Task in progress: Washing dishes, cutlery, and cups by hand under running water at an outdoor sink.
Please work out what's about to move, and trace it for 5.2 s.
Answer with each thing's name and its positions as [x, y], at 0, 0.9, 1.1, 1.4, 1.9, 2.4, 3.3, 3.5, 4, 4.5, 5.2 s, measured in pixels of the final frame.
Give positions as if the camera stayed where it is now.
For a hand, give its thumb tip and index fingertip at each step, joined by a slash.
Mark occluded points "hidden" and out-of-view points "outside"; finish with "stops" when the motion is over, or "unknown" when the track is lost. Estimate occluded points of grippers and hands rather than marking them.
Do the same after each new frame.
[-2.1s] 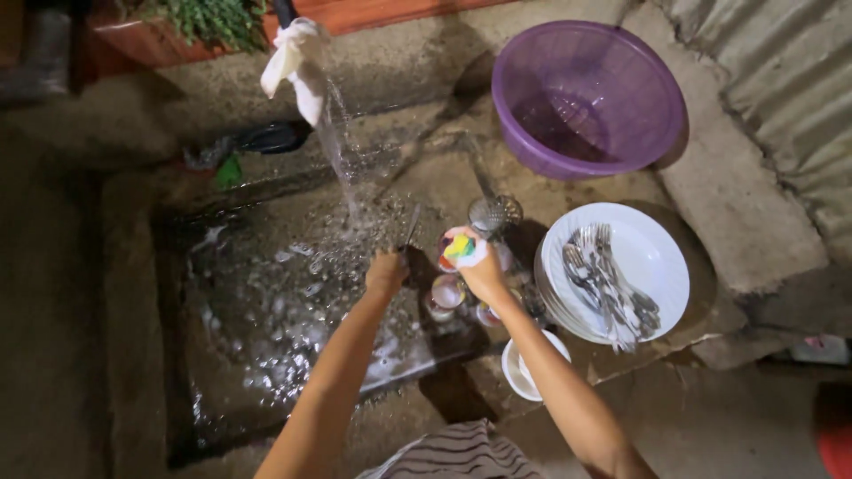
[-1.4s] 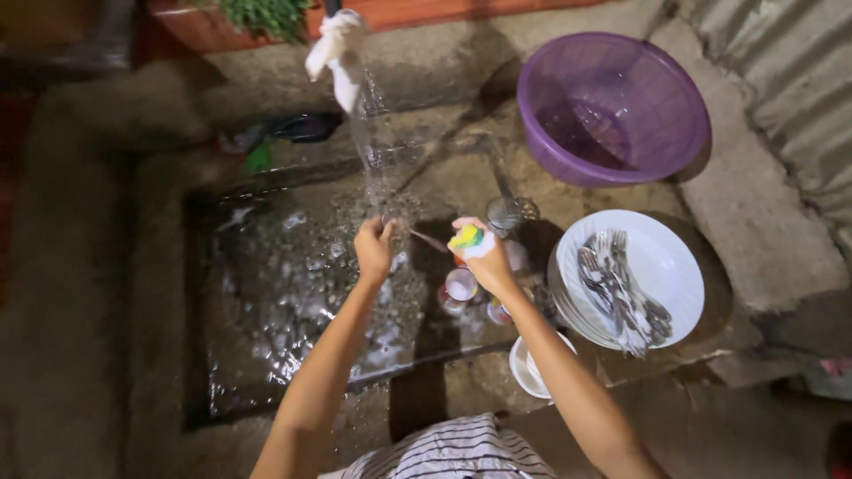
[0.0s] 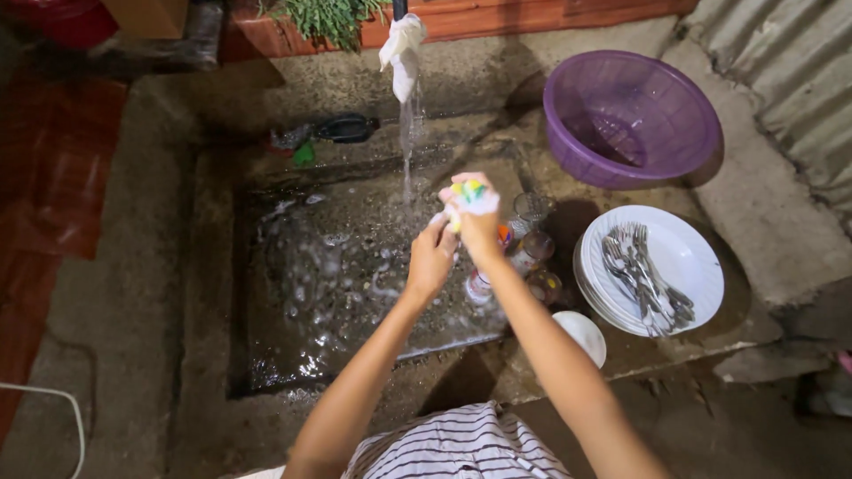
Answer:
yellow and green sponge: [467, 194] [462, 219] [456, 223] [457, 223] [449, 256] [442, 253] [557, 274] [624, 287] [633, 284] [582, 318] [554, 350]
metal spoon: [450, 213] [443, 216] [440, 225] [431, 224] [417, 238] [419, 232] [552, 249] [632, 267] [622, 277] hidden hidden
left hand: [450, 229]/[446, 211] [440, 243]/[444, 243] [438, 248]/[436, 243] [434, 230]/[430, 243] [396, 224]/[408, 236] [421, 238]/[427, 250] [520, 257]/[517, 275] [535, 273]/[531, 284] [528, 287]/[529, 290] [521, 308]/[522, 309] [539, 346]/[527, 336]
right hand: [444, 193]/[453, 183] [444, 214]/[439, 213] [440, 229]/[442, 220] [441, 225]/[442, 222] [434, 264]/[438, 263] [429, 258]/[432, 255] [556, 275]/[555, 256] [630, 290]/[629, 272] [639, 292]/[637, 272] [566, 320]/[599, 302] [586, 348]/[599, 335]

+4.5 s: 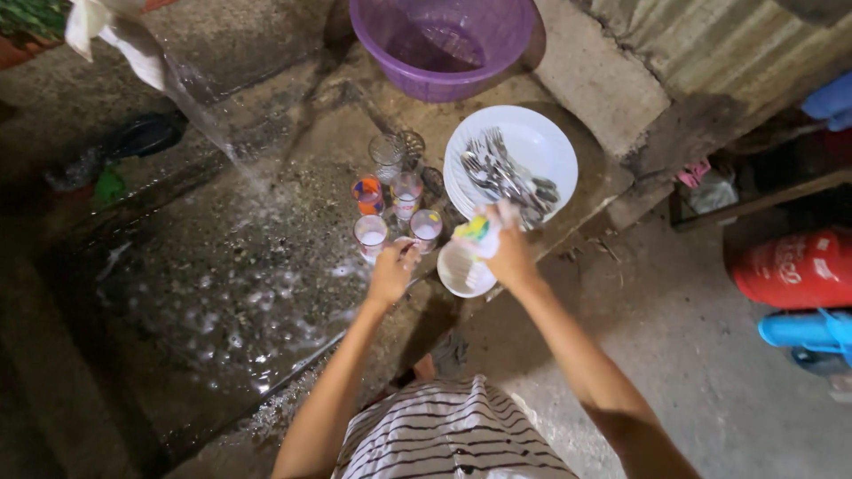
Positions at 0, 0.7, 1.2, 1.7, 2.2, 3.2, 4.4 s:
yellow and green sponge: [471, 232] [465, 268] [424, 268] [268, 262] [88, 244] [14, 208] [14, 208]
small white plastic tub: [465, 269] [468, 264] [424, 262] [264, 255] [79, 238] [15, 207] [15, 207]
left hand: [415, 248]/[418, 248] [450, 272]/[437, 268] [407, 280]/[398, 268] [253, 285]/[232, 276] [77, 260]/[56, 262] [101, 174]/[113, 171] [247, 148]/[254, 154]
right hand: [456, 241]/[477, 210] [487, 255]/[494, 238] [449, 251]/[444, 244] [280, 236]/[271, 229] [172, 242]/[161, 238] [207, 156]/[204, 164] [241, 143]/[237, 151]

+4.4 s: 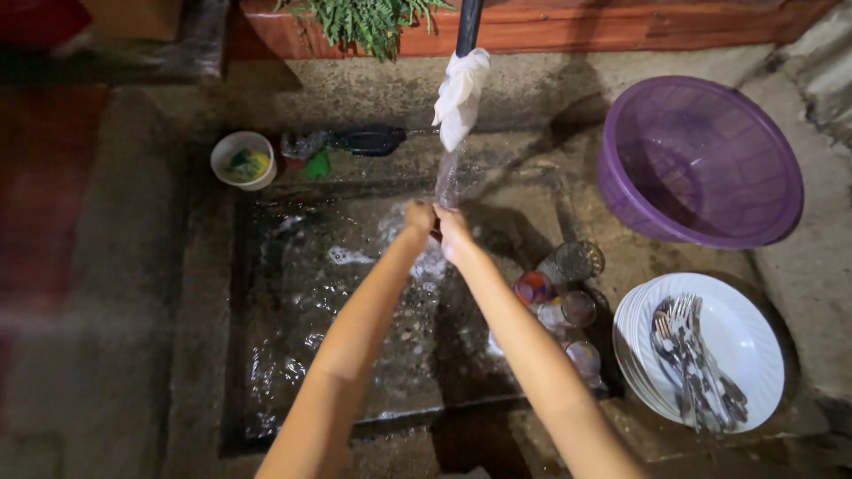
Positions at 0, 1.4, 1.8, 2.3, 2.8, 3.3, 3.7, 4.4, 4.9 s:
stack of white plates with cutlery: [700, 351] [713, 354] [708, 344] [742, 326] [471, 305] [364, 341] [357, 339] [351, 364] [351, 364]
left hand: [431, 199]/[432, 205] [655, 312]/[617, 299] [643, 300]/[638, 300] [651, 276]/[634, 259] [393, 279]/[397, 264] [305, 317]/[308, 305] [296, 307]/[304, 306] [544, 338]/[552, 331] [545, 338]/[552, 326]
right hand: [436, 201]/[427, 205] [798, 363]/[808, 348] [753, 353]/[736, 343] [801, 325]/[779, 312] [521, 289]/[513, 285] [410, 335]/[408, 328] [401, 336]/[401, 327] [654, 391]/[701, 381] [604, 362]/[652, 330]

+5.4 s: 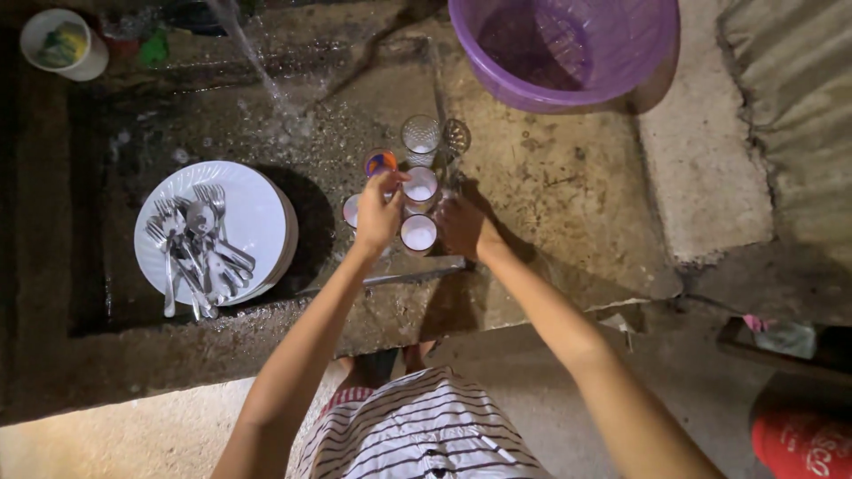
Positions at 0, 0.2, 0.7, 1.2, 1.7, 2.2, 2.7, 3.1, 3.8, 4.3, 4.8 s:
purple plastic basin: [562, 35] [562, 35] [562, 35] [562, 35] [562, 35] outside [623, 81] [647, 195] [644, 178] stops
drinking glass with pink and yellow flowers: [354, 212] [354, 212] [354, 212] [354, 212] [354, 212] [354, 212] [354, 212] [354, 212] [354, 212] [354, 212] [400, 200]
left hand: [401, 190]/[405, 178] [405, 183]/[410, 172] [368, 118]/[372, 114] [290, 51]/[292, 43] [329, 69]/[331, 74] [443, 86]/[444, 86] [510, 103]/[502, 97] [537, 152]/[539, 146] [457, 175]/[463, 169] [359, 191]/[362, 184] [363, 189]/[366, 183]
right hand: [447, 233]/[450, 215] [447, 243]/[446, 231] [385, 90]/[375, 93] [262, 7]/[261, 13] [323, 53]/[316, 49] [528, 67]/[517, 76] [675, 171]/[656, 172] [741, 283]/[725, 283] [620, 203]/[628, 195] [409, 191]/[415, 167] [414, 206]/[409, 173]

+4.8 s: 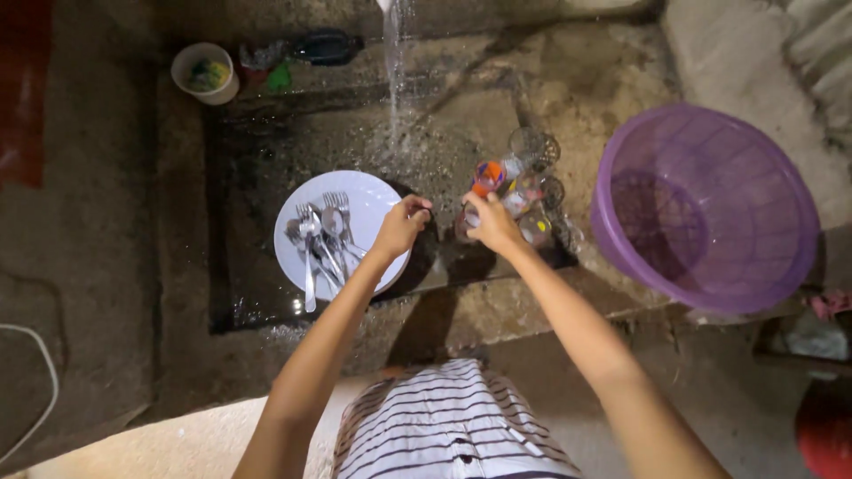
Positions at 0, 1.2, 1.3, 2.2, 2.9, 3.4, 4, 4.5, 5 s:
drinking glass with pink and yellow flowers: [473, 218] [399, 85] [399, 89] [408, 85] [396, 69] [397, 80] [395, 87] [406, 73] [410, 69]
left hand: [425, 211]/[427, 205] [384, 68]/[406, 74] [385, 70]/[408, 79] [404, 45]/[386, 38] [372, 63]/[390, 67] [380, 61]/[401, 66] [376, 73]/[396, 77] [392, 43]/[385, 47] [407, 35]/[407, 31]
right hand: [470, 228]/[467, 197] [378, 44]/[400, 65] [377, 46]/[400, 68] [430, 74]/[407, 76] [393, 34]/[395, 31] [385, 30]/[395, 68] [377, 44]/[399, 85] [428, 51]/[410, 57] [419, 55]/[402, 65]

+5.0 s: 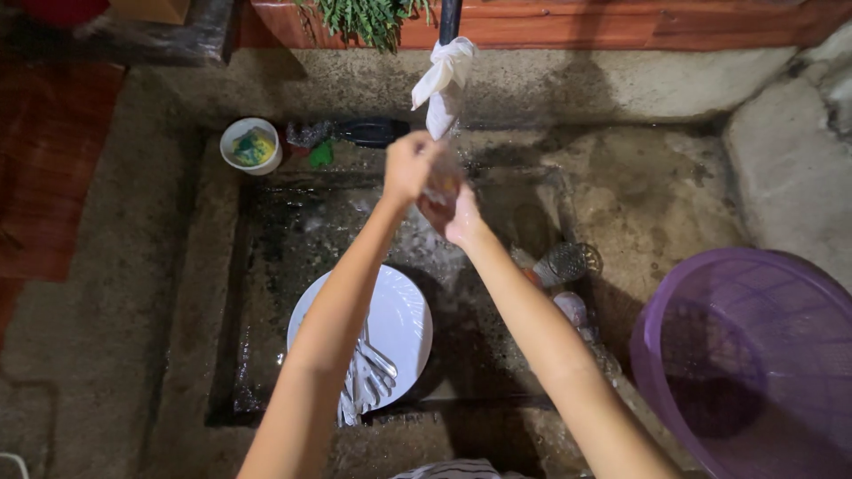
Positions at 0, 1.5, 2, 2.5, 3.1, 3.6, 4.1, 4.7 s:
drinking glass with pink and yellow flowers: [441, 180] [424, 196] [439, 185] [445, 188] [417, 178] [423, 194] [431, 181] [440, 200]
left hand: [440, 152]/[441, 145] [406, 186]/[427, 182] [414, 160]/[416, 164] [460, 182]/[454, 159] [394, 175]/[415, 177] [407, 175]/[427, 180] [402, 173]/[415, 176] [454, 188]/[450, 164]
right hand: [452, 164]/[433, 172] [412, 151]/[423, 190] [465, 154]/[451, 160] [451, 188]/[442, 184] [423, 143]/[423, 138] [414, 154]/[418, 185] [444, 141]/[437, 154] [446, 180]/[422, 179]

